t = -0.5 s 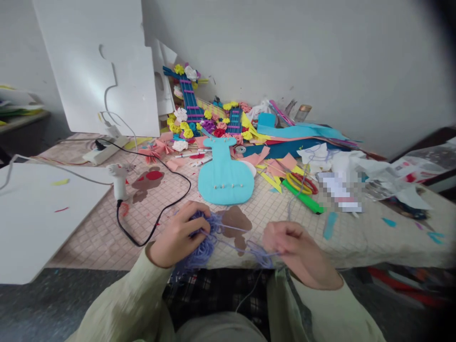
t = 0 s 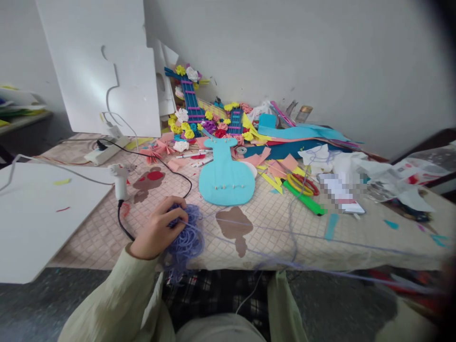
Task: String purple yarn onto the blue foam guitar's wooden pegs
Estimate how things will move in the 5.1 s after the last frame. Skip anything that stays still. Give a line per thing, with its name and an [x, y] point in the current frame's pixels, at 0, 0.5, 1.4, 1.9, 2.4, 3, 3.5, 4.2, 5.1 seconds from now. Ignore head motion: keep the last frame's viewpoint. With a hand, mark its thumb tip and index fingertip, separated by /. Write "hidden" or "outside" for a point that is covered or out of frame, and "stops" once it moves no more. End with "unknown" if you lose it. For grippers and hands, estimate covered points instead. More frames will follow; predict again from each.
purple yarn bundle: [185, 238] [193, 241] [192, 242] [183, 238] [186, 238] [207, 240] [212, 240] [215, 236] [238, 255]
left hand: [183, 217]/[186, 224] [194, 225]/[200, 229] [193, 223]/[199, 223] [177, 216]/[182, 217] [188, 219]/[191, 201] [211, 226]/[217, 210] [217, 231]/[218, 215] [209, 218]/[216, 211] [226, 236]/[238, 238]

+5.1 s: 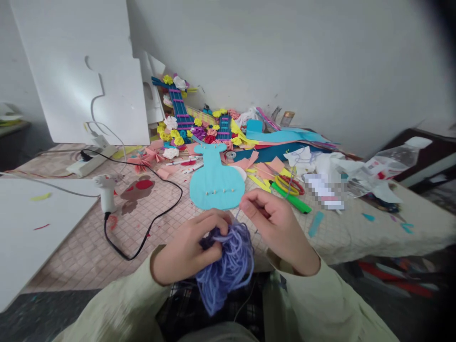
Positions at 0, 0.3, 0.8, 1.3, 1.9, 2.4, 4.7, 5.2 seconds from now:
purple yarn bundle: [227, 258] [238, 222] [240, 195] [257, 212] [246, 201] [249, 206] [228, 189] [229, 187]
left hand: [215, 241]/[227, 242] [228, 222]/[235, 223] [240, 208]/[244, 198] [231, 212]/[241, 216] [238, 217]/[247, 214] [230, 212]/[242, 218] [226, 194]/[229, 195] [217, 185]/[227, 189]
right hand: [241, 203]/[241, 211] [251, 189]/[248, 199] [256, 180]/[254, 189] [263, 173]/[261, 184] [265, 176]/[263, 187] [269, 170]/[266, 182] unknown

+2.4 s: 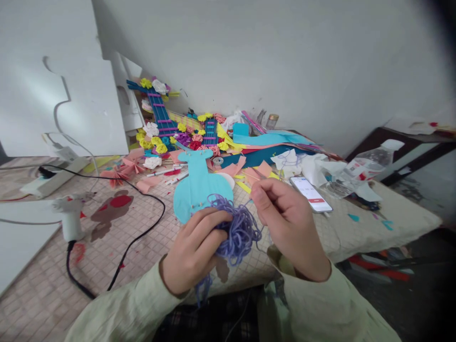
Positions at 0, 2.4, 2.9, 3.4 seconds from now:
purple yarn bundle: [234, 231] [213, 206] stops
left hand: [214, 236]/[227, 244] [209, 213]/[214, 212] [198, 206]/[210, 207] [203, 209]/[212, 209]

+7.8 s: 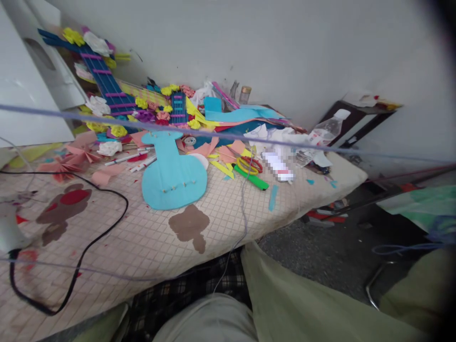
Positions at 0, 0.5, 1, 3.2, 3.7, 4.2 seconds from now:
purple yarn bundle: hidden hidden [359, 189] [208, 219] [213, 218] [225, 202]

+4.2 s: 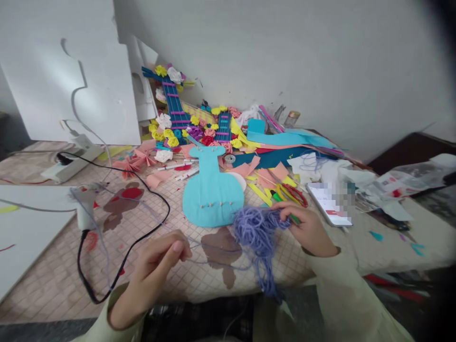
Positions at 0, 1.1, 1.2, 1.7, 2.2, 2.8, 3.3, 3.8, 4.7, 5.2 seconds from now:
purple yarn bundle: [258, 231] [274, 209] [265, 208] [284, 219] [267, 236] [262, 240] [264, 231] [252, 249] [284, 224] [285, 223]
left hand: [179, 245]/[184, 265] [175, 247]/[185, 234] [197, 242]/[208, 232] [271, 215]/[273, 220] [265, 219]/[265, 229] [256, 211]/[256, 222] [255, 219]/[253, 229] [255, 222]/[256, 233] unknown
right hand: [291, 221]/[284, 223] [284, 207]/[281, 192] [279, 206]/[275, 191] [295, 214]/[297, 196] [287, 237]/[288, 223] [286, 228]/[284, 214] [283, 220]/[283, 228] [258, 229]/[248, 221] [309, 217]/[309, 211] [309, 216]/[308, 211]

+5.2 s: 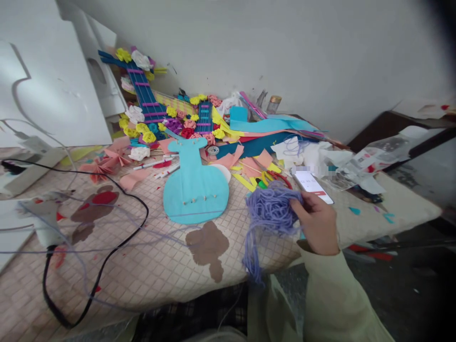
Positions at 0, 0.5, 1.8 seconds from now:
purple yarn bundle: [271, 210] [256, 215] [235, 247]
right hand: [291, 200]/[291, 195] [273, 200]/[273, 192] [232, 232]/[229, 221]

